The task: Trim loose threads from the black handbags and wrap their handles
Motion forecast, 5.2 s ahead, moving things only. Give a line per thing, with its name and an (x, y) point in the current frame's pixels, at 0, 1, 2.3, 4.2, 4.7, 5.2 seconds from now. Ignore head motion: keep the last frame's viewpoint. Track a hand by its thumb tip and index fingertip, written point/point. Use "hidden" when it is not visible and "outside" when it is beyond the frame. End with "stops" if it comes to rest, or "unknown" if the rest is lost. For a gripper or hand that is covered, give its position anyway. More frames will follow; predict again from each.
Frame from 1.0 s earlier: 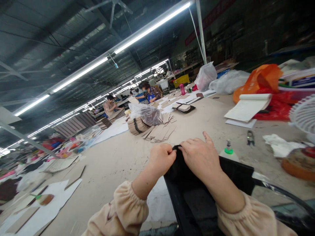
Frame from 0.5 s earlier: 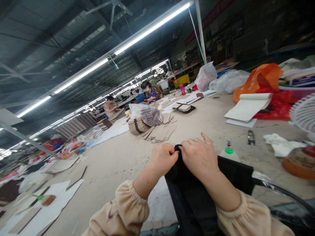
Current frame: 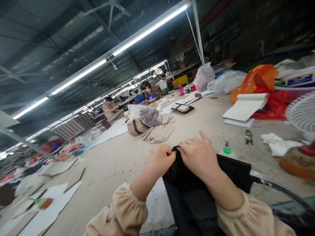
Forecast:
black handbag: (198, 197) (199, 196) (204, 200) (182, 201) (173, 202) (165, 203)
left hand: (174, 153)/(169, 160) (174, 151)/(169, 158) (149, 145)/(156, 146) unknown
right hand: (180, 148)/(181, 150) (185, 147)/(187, 151) (206, 160)/(216, 165) (205, 182)/(205, 189) unknown

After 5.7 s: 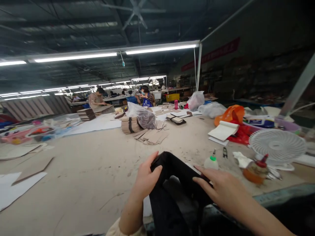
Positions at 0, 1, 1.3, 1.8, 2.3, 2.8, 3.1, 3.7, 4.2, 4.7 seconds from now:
black handbag: (180, 190) (185, 179) (186, 179) (187, 178) (187, 178) (185, 192) (187, 190) (188, 191) (189, 189) (185, 188)
left hand: (161, 165)/(158, 152) (163, 165)/(159, 150) (163, 164)/(159, 150) (164, 163)/(161, 151) (165, 162)/(163, 152) (154, 158)/(160, 152) (155, 158)/(162, 152) (162, 163)/(163, 154) (167, 160)/(168, 153) (165, 161)/(165, 154)
right hand: (197, 178)/(193, 169) (175, 151)/(183, 157) (173, 151)/(181, 157) (175, 149)/(184, 155) (195, 160)/(208, 168) unknown

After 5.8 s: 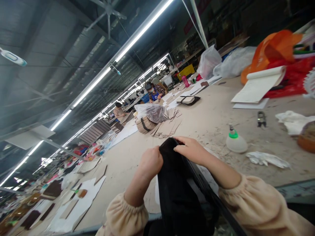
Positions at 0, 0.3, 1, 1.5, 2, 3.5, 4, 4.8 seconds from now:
black handbag: (186, 190) (188, 187) (188, 183) (185, 181) stops
left hand: (159, 152)/(161, 153) (161, 147)/(162, 148) (161, 143)/(164, 143) (169, 144)/(169, 141) (171, 142)/(170, 141) (168, 141)/(168, 140) stops
right hand: (178, 147)/(170, 142) (180, 146)/(173, 142) (181, 145)/(174, 137) (183, 144)/(175, 137) stops

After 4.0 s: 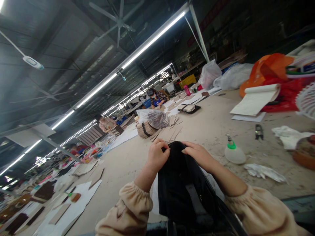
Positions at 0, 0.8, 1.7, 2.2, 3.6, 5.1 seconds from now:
black handbag: (185, 189) (185, 189) (185, 189) (185, 189) (187, 185) (180, 177)
left hand: (169, 148)/(169, 149) (167, 147)/(168, 147) (168, 146)/(168, 148) (168, 148)/(167, 146) (170, 151)/(169, 149) (157, 160)/(160, 149)
right hand: (184, 150)/(176, 143) (184, 150)/(175, 143) (184, 150)/(175, 143) (184, 150)/(176, 145) (186, 150)/(177, 144) (165, 149)/(164, 145)

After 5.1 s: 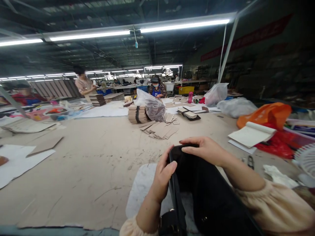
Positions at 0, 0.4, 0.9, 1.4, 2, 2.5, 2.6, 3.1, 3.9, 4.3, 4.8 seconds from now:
black handbag: (204, 195) (205, 196) (208, 197) (207, 198) (209, 198) stops
left hand: (176, 161)/(174, 147) (177, 162)/(176, 147) (178, 162)/(178, 147) (177, 162)/(176, 147) (177, 161)/(177, 148) (177, 161)/(177, 148) (177, 161)/(177, 148) (177, 161)/(178, 149) stops
right hand: (184, 149)/(179, 143) (185, 149)/(182, 150) (187, 152)/(182, 149) (185, 146)/(186, 152) (190, 151)/(185, 145) (192, 149)/(190, 150) (191, 149)/(190, 150) (191, 149)/(191, 152) (190, 150)/(188, 153) (192, 152)/(189, 155) (190, 149)/(191, 151)

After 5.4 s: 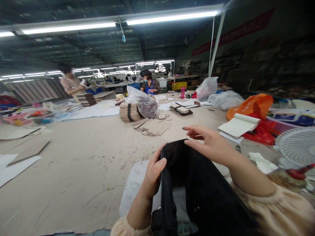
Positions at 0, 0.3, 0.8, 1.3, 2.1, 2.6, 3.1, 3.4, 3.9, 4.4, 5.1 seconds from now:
black handbag: (197, 191) (191, 193) (183, 193) (184, 199) (188, 202) (186, 202) (190, 201) (191, 203) (191, 201) (190, 203) (187, 200)
left hand: (166, 158)/(169, 144) (163, 157)/(167, 145) (178, 149)/(175, 146) (174, 146)/(171, 150) (186, 143)/(182, 146) (184, 140)/(179, 145) (186, 143)/(184, 143) (189, 140)/(180, 146) (176, 147)/(168, 153) (181, 145)/(175, 149) (178, 142)/(172, 147)
right hand: (188, 142)/(184, 131) (196, 153)/(191, 136) (193, 152)/(185, 138) (196, 153)/(184, 139) (198, 150)/(186, 138) (197, 149)/(187, 138) (200, 149)/(188, 139) (199, 149)/(189, 138) stops

